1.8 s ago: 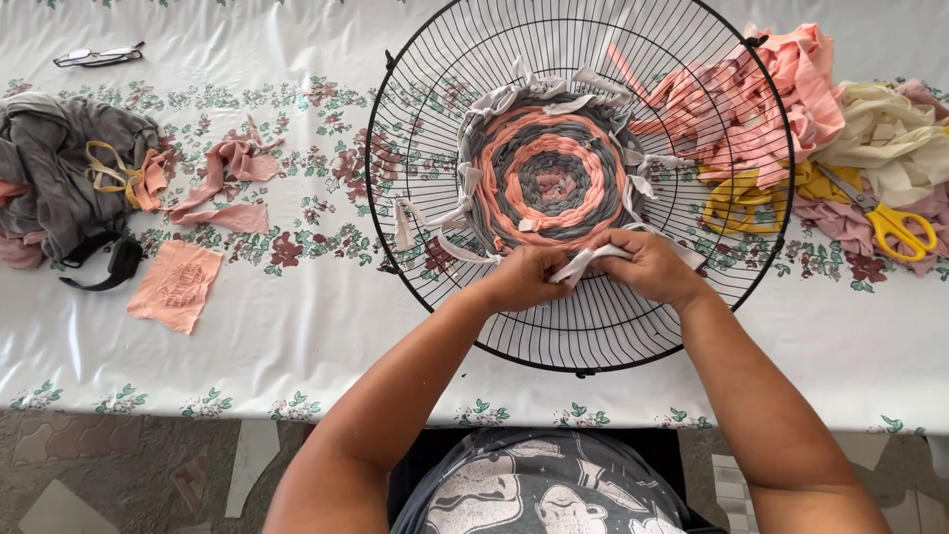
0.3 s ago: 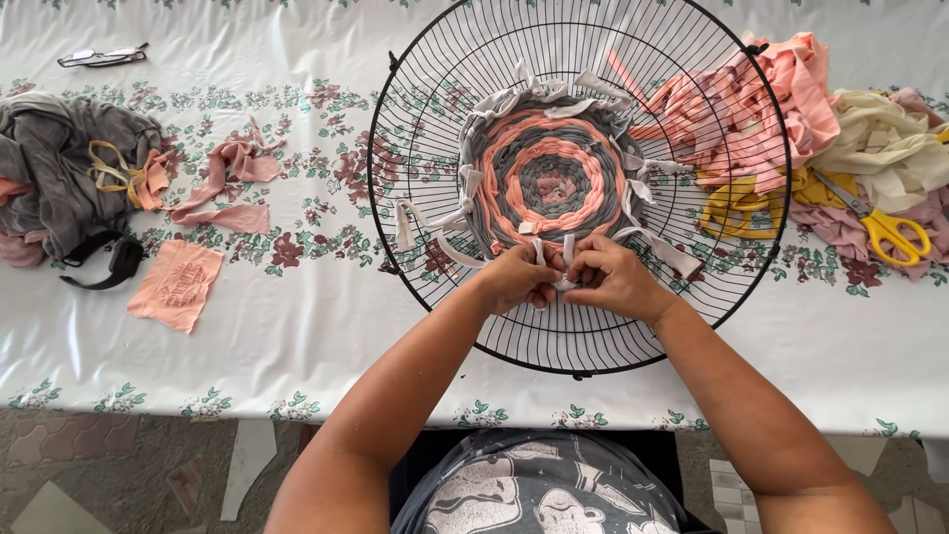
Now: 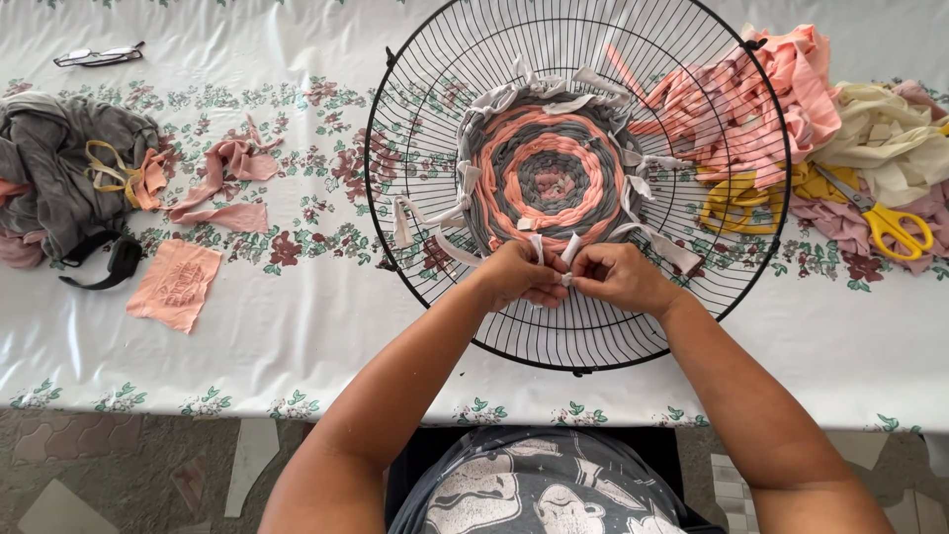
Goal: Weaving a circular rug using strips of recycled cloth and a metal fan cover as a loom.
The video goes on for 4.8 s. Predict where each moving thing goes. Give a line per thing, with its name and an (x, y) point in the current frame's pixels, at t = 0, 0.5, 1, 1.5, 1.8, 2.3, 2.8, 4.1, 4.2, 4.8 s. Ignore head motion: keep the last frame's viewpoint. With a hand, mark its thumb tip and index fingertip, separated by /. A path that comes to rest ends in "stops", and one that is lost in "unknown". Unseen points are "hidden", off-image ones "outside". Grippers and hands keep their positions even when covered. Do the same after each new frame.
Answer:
left hand: (557, 277)/(562, 268) (556, 279)/(560, 272) (555, 273)/(558, 268) (555, 273)/(559, 268) (558, 275)/(560, 267) (531, 281)/(549, 284) (539, 294)/(543, 289) (533, 257)/(540, 263) (520, 244)/(527, 252) (559, 264)/(575, 249)
right hand: (577, 288)/(580, 284) (592, 287)/(575, 276) (583, 286)/(577, 275) (593, 284)/(600, 294) (590, 273)/(617, 292) (578, 286)/(612, 288) (592, 279)/(603, 275) (609, 253)/(616, 247) (601, 265)/(604, 251) (608, 258)/(606, 246)

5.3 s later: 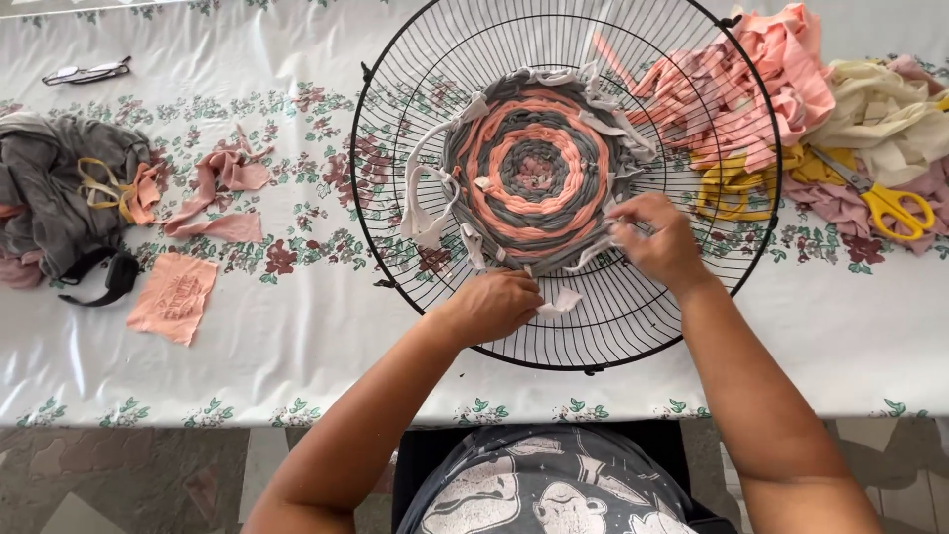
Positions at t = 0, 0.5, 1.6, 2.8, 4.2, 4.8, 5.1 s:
left hand: (533, 311)/(529, 312) (495, 305)/(495, 305) (556, 263)/(566, 261) (569, 262)/(575, 268) (544, 277)/(549, 266) (536, 259)/(541, 258) (535, 269)/(543, 265)
right hand: (613, 231)/(607, 216) (595, 266)/(606, 264) (610, 277)/(618, 270) (571, 247)/(574, 247) (576, 246)/(574, 244) (575, 251)/(569, 241) (565, 252)/(567, 246)

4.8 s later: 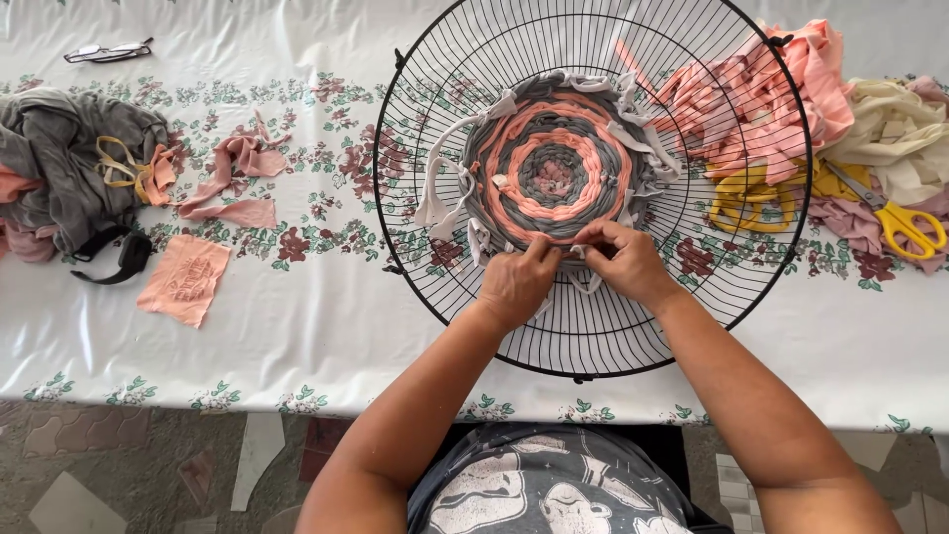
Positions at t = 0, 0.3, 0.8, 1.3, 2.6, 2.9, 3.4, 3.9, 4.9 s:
left hand: (543, 259)/(549, 259) (542, 269)/(549, 265) (541, 269)/(548, 269) (544, 264)/(548, 268) (543, 270)/(550, 261) (542, 267)/(551, 256) (544, 281)/(552, 259) stops
right hand: (583, 253)/(577, 243) (573, 254)/(575, 247) (566, 260)/(567, 258) (553, 281)/(557, 268) (548, 267)/(547, 268) (548, 262)/(549, 262) (566, 266)/(562, 269) (551, 273)/(552, 275) (532, 331)/(524, 328)

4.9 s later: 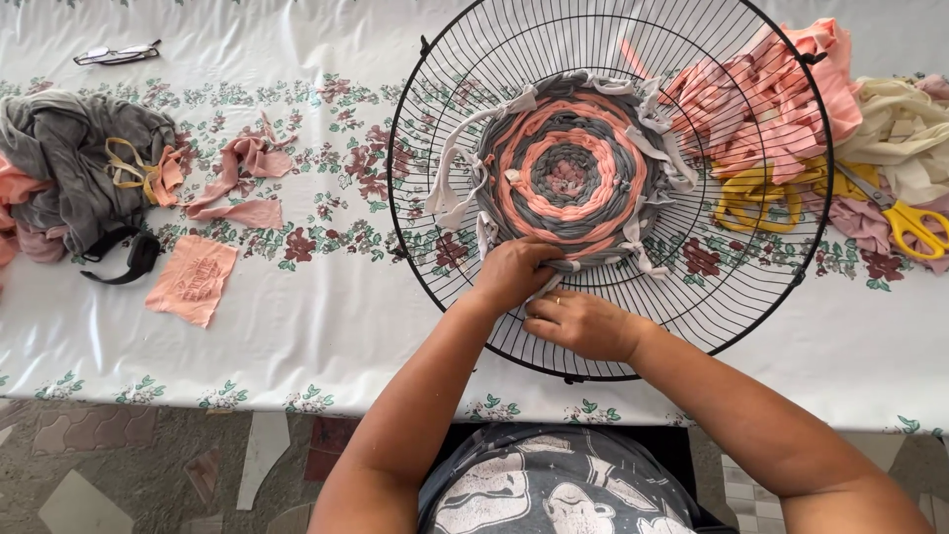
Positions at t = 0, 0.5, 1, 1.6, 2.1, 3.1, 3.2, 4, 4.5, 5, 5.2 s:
left hand: (547, 271)/(560, 260) (524, 283)/(533, 269) (518, 289)/(536, 283) (549, 294)/(564, 292) (557, 273)/(547, 260) (545, 283)/(546, 279) (546, 279)/(545, 276) (544, 263)/(535, 255) (543, 256)/(535, 250) (529, 256)/(530, 250) (526, 250)/(525, 242)
right hand: (535, 327)/(527, 325) (573, 274)/(571, 270) (546, 289)/(551, 283) (566, 258)/(563, 252) (562, 288)/(563, 261) (564, 266)/(558, 257) (556, 285)/(553, 244) (550, 270)/(561, 268) (552, 265)/(561, 263) (572, 285)/(561, 267) (585, 276)/(591, 280)

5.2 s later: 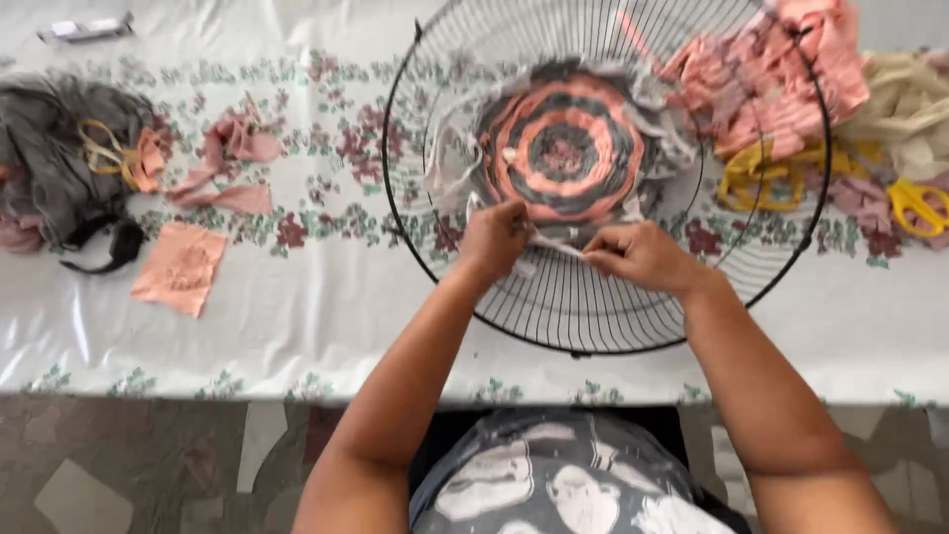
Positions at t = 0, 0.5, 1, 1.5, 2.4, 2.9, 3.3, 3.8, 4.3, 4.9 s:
round pink and gray woven rug: (560, 151) (566, 148) (566, 150) (569, 152) (579, 148) (576, 150) (578, 148) stops
left hand: (526, 235)/(525, 227) (531, 226)/(531, 218) (552, 246)/(551, 239) (543, 245)/(551, 238) (556, 253)/(564, 245) (556, 245)/(550, 219) (551, 242)/(538, 234) (561, 251)/(559, 251) (551, 241)/(537, 238) (546, 247)/(530, 245)
right hand: (586, 261)/(592, 265) (589, 281)/(600, 284) (578, 217)/(575, 230) (577, 223)/(576, 242) (561, 236)/(565, 230) (559, 248)/(552, 228) (559, 237)/(552, 230) (566, 224)/(560, 216) (558, 247)/(553, 240) (558, 249)/(553, 247)

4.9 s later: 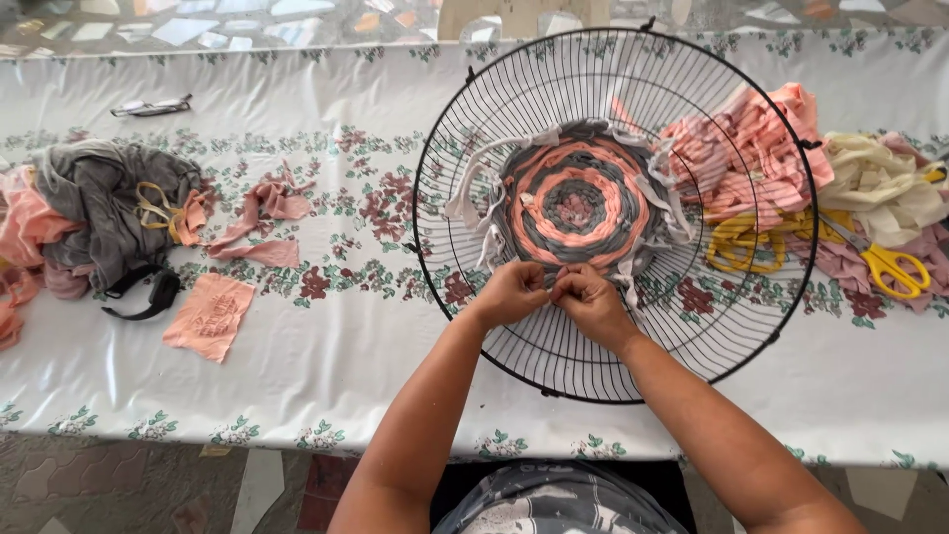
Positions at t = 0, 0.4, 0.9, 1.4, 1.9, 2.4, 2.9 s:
left hand: (545, 298)/(530, 296) (540, 286)/(529, 285) (539, 279)/(542, 267) (535, 281)/(542, 267) (523, 249)/(529, 242) (505, 238)/(521, 234) (498, 232)/(515, 224)
right hand: (556, 300)/(551, 298) (549, 302)/(553, 294) (544, 301)/(560, 283) (549, 294)/(552, 288) (555, 306)/(566, 317) (560, 322)/(581, 326) (563, 332)/(583, 331)

